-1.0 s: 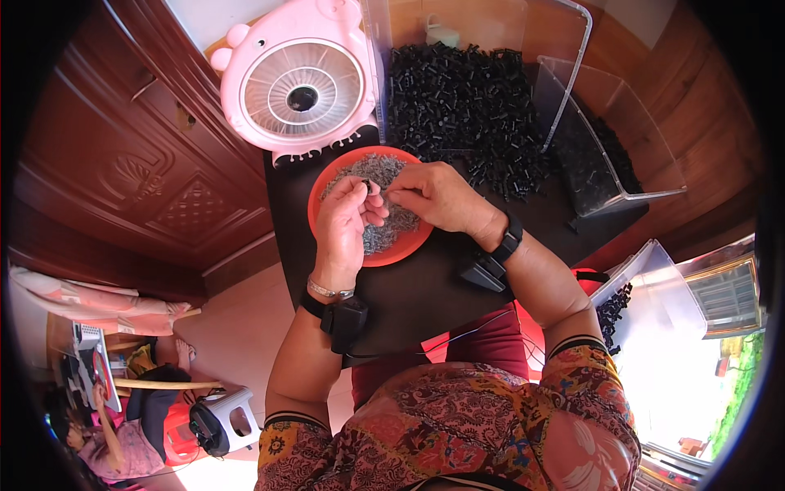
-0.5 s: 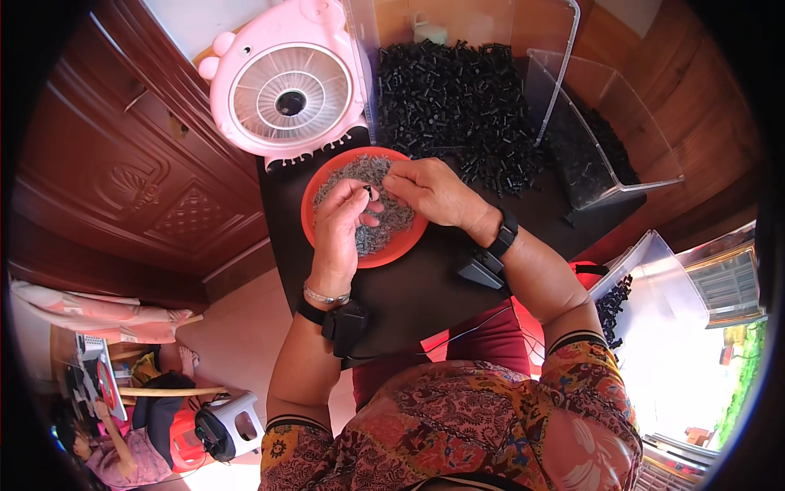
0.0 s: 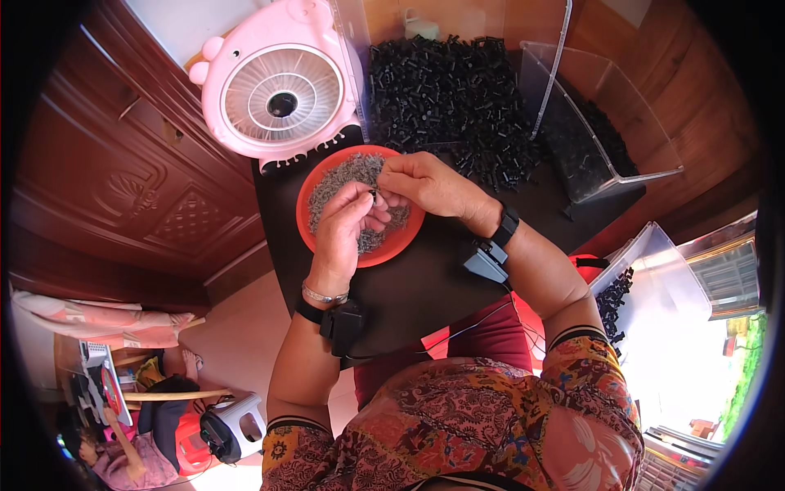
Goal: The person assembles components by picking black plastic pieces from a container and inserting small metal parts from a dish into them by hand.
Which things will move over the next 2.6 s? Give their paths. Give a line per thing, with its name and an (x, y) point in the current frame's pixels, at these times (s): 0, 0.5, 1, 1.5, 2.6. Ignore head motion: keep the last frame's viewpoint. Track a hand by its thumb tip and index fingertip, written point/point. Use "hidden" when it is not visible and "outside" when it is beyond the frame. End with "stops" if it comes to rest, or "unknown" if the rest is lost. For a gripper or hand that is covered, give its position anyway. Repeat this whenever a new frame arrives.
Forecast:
small black plastic piece: (356, 188) (349, 187) (351, 186) (370, 192) (322, 184)
right hand: (380, 180)/(387, 196) (396, 199)/(391, 194) (388, 190)/(389, 190) (385, 180)/(386, 197) (438, 125)/(447, 139)

